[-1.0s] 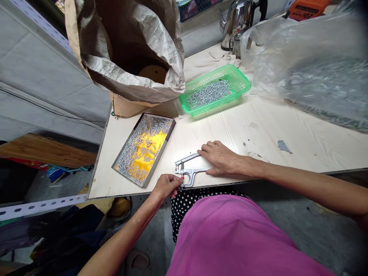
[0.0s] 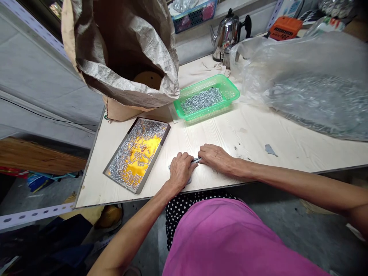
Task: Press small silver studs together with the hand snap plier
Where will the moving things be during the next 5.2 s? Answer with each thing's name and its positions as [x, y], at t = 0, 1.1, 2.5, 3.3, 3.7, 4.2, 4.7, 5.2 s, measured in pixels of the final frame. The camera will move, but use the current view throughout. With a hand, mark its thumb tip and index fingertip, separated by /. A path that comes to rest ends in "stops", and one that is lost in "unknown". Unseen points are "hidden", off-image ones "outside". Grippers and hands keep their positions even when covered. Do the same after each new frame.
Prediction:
silver hand snap plier: [194, 162] [177, 159] [181, 171] [183, 174] [182, 174] [194, 175] [196, 165] [179, 173]
left hand: [196, 164]/[193, 160] [165, 192]/[171, 187] [178, 177]/[174, 184] [181, 182]/[176, 188] [179, 183]/[175, 189] [197, 176]/[194, 157] [196, 168]/[194, 167] [214, 190]/[209, 172]
right hand: [200, 159]/[202, 159] [170, 184]/[174, 183] [200, 171]/[201, 176] [199, 178]/[187, 151] [198, 175]/[187, 156] [202, 178]/[190, 156] [198, 165]/[202, 167] [196, 148]/[198, 149]

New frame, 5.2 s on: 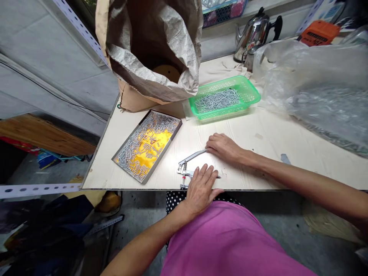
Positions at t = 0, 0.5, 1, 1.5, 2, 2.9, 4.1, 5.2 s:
silver hand snap plier: [187, 169] [190, 156] [187, 173] [187, 173] [189, 171] [191, 171] [204, 166] [184, 173]
left hand: [223, 191]/[220, 173] [217, 215]/[218, 206] [156, 151]/[157, 155] [156, 150]/[158, 153] [186, 178]/[182, 182] [188, 180]/[183, 185] [206, 172]/[206, 161] [223, 196]/[217, 178]
right hand: [207, 147]/[209, 148] [184, 185]/[187, 183] [194, 120]/[191, 124] [202, 161]/[200, 162] [204, 174]/[203, 174] [205, 178]/[198, 151] [213, 170]/[210, 161] [187, 170]/[184, 168]

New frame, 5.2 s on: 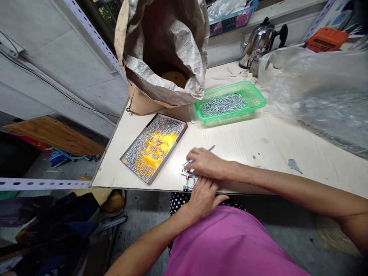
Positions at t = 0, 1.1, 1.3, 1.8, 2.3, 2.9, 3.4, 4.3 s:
silver hand snap plier: [189, 175] [194, 177] [194, 177] [194, 177] [194, 177] [194, 177] [193, 182] [192, 174]
left hand: [228, 199]/[222, 181] [161, 153]/[161, 158] [161, 156]/[161, 159] [156, 152]/[155, 154] [151, 151]/[149, 153] [152, 154]/[150, 159] [187, 179]/[186, 180] [192, 180]/[186, 184]
right hand: [193, 171]/[189, 169] [204, 127]/[201, 121] [182, 139]/[179, 139] [150, 149]/[153, 151] [148, 148]/[150, 152] [148, 151]/[151, 156] [185, 175]/[182, 176] [214, 179]/[209, 175]

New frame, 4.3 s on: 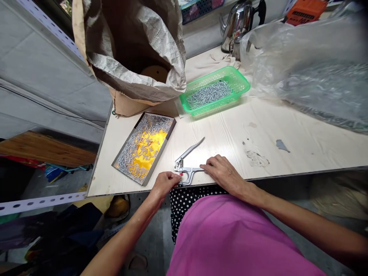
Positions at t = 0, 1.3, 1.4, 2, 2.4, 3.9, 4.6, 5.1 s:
silver hand snap plier: [187, 169] [187, 169] [186, 169] [197, 165] [197, 154] [182, 146] [184, 160] [183, 158]
left hand: [184, 176]/[180, 180] [185, 178]/[181, 182] [184, 177]/[181, 181] [200, 168]/[199, 151] [203, 158]/[198, 147] [184, 181]/[189, 178] [153, 155]/[155, 159] [172, 163]/[170, 164]
right hand: [207, 171]/[201, 168] [204, 172]/[194, 147] [204, 172]/[196, 150] [203, 168]/[198, 154] [206, 158]/[203, 146] [176, 167]/[180, 167] [191, 91]/[189, 85] [195, 161]/[196, 162]

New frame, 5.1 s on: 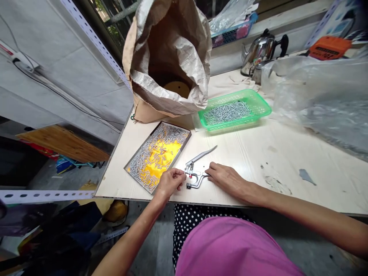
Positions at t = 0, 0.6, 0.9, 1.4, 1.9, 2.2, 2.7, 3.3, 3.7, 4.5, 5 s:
silver hand snap plier: [196, 172] [196, 172] [196, 173] [197, 176] [202, 174] [208, 173] [209, 168] [196, 178] [196, 166] [199, 179] [196, 181]
small silver stud: [186, 176] [191, 181] [191, 182] [192, 186] hidden hidden hidden hidden hidden hidden hidden
left hand: [186, 176]/[184, 177] [195, 180]/[188, 183] [196, 182]/[188, 186] [197, 185]/[189, 190] [206, 184]/[203, 171] [212, 181]/[212, 163] [211, 176]/[209, 168] [237, 203]/[232, 183] [210, 213]/[212, 208] [165, 164]/[166, 170] [194, 184]/[188, 188]
right hand: [210, 177]/[210, 178] [213, 174]/[211, 177] [213, 175]/[210, 178] [214, 180]/[204, 157] [212, 178]/[202, 161] [218, 181]/[211, 162] [215, 172]/[214, 168] [208, 156]/[207, 154] [188, 189]/[193, 192] [206, 160]/[204, 158] [213, 186]/[212, 187]

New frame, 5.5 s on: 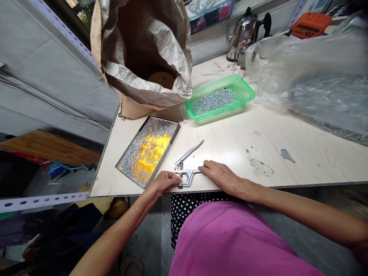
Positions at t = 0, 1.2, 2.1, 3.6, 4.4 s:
silver hand snap plier: [186, 170] [187, 173] [200, 160] [180, 174] [188, 168]
left hand: [186, 180]/[177, 186] [184, 182]/[178, 190] [203, 162]/[199, 161] [216, 185]/[215, 171] [159, 145]/[161, 148]
right hand: [209, 172]/[204, 176] [200, 174]/[189, 158] [206, 158]/[207, 159] [169, 164]/[170, 166] [203, 175]/[201, 176]

